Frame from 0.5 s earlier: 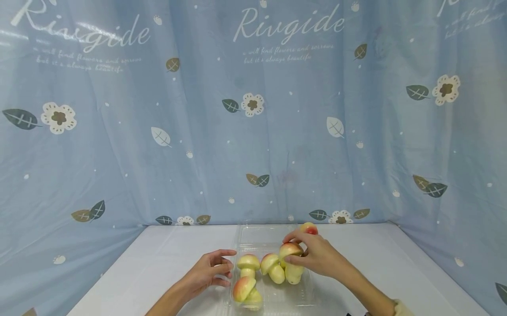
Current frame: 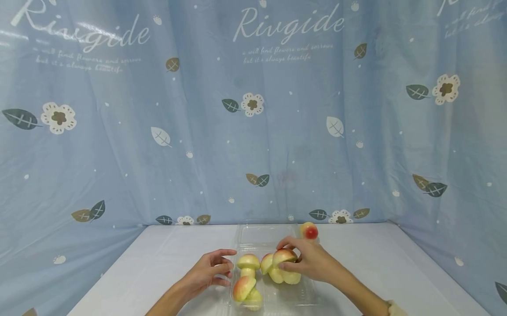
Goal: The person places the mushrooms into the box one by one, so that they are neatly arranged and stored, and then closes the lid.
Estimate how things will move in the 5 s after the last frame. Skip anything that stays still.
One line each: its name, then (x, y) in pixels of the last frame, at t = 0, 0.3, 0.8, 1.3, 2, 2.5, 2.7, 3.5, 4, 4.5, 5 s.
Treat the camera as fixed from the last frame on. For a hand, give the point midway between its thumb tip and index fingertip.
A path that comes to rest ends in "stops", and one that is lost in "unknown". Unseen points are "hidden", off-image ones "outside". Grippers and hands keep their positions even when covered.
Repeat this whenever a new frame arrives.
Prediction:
yellow toy mushroom with red-tinted cap: (285, 264) (282, 269) (276, 276) (272, 282) (270, 286) stops
right hand: (277, 262) (273, 268) (266, 275) (263, 281) (261, 284) (263, 285) (263, 286) (266, 286) (267, 283) (275, 268) (290, 249)

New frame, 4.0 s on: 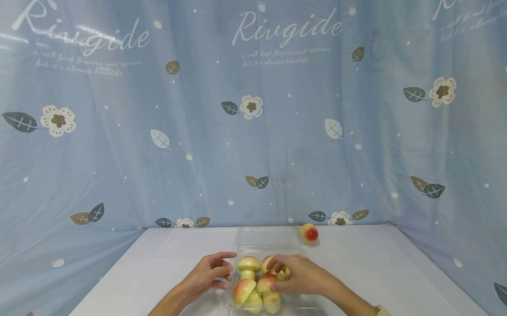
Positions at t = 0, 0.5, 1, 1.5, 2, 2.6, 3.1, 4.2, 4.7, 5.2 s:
yellow toy mushroom with red-topped cap: (310, 233) (310, 233) (310, 233) (310, 233) (310, 233) (309, 233) (308, 233) (317, 238) (323, 238) (327, 239)
right hand: (266, 284) (275, 270) (290, 250) (301, 242) (306, 235) (305, 230) (305, 232) (318, 238) (323, 236) (322, 236)

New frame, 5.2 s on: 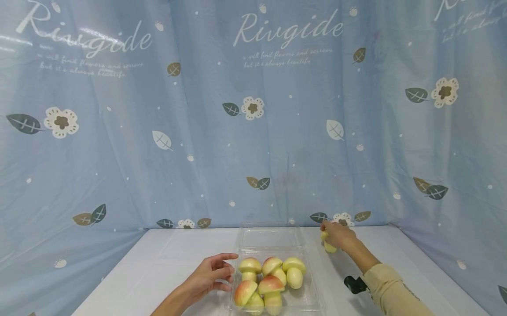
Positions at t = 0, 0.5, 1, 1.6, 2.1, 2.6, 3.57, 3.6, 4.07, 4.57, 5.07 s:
yellow toy mushroom with red-topped cap: (329, 241) (331, 241) (332, 241) (333, 241) (334, 242) (334, 241) (327, 240) (326, 240) (318, 245) (312, 250) (309, 258)
right hand: (324, 238) (325, 237) (327, 238) (328, 238) (329, 238) (329, 238) (319, 237) (319, 237) (310, 241) (304, 246) (301, 254)

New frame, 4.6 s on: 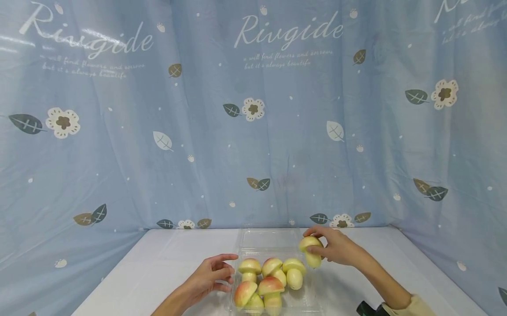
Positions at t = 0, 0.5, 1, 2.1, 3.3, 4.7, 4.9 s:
yellow toy mushroom with red-topped cap: (312, 250) (308, 258) (305, 269) (300, 286) (300, 292) stops
right hand: (304, 246) (301, 255) (296, 266) (291, 283) (298, 292) (303, 241) (301, 240)

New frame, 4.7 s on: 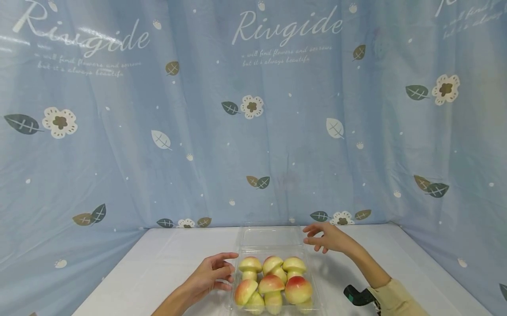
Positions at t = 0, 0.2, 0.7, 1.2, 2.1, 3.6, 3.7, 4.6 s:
yellow toy mushroom with red-tinted cap: (272, 291) (272, 291) (272, 291) (272, 291) (272, 291) (272, 280) (272, 280) (271, 270)
yellow toy mushroom with red-topped cap: (299, 292) (299, 292) (299, 292) (299, 292) (299, 292) (298, 281) (298, 281) (295, 270)
clear plastic box with hinged lid: (274, 281) (274, 281) (274, 281) (274, 281) (275, 279) (273, 267) (273, 267) (272, 259)
right hand: (303, 239) (301, 238) (303, 237) (302, 239) (303, 230) (304, 220) (304, 220) (305, 215)

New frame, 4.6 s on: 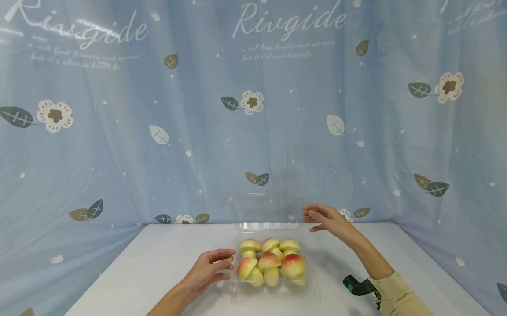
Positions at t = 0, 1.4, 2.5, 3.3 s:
right hand: (305, 213) (310, 243) (309, 251) (307, 251)

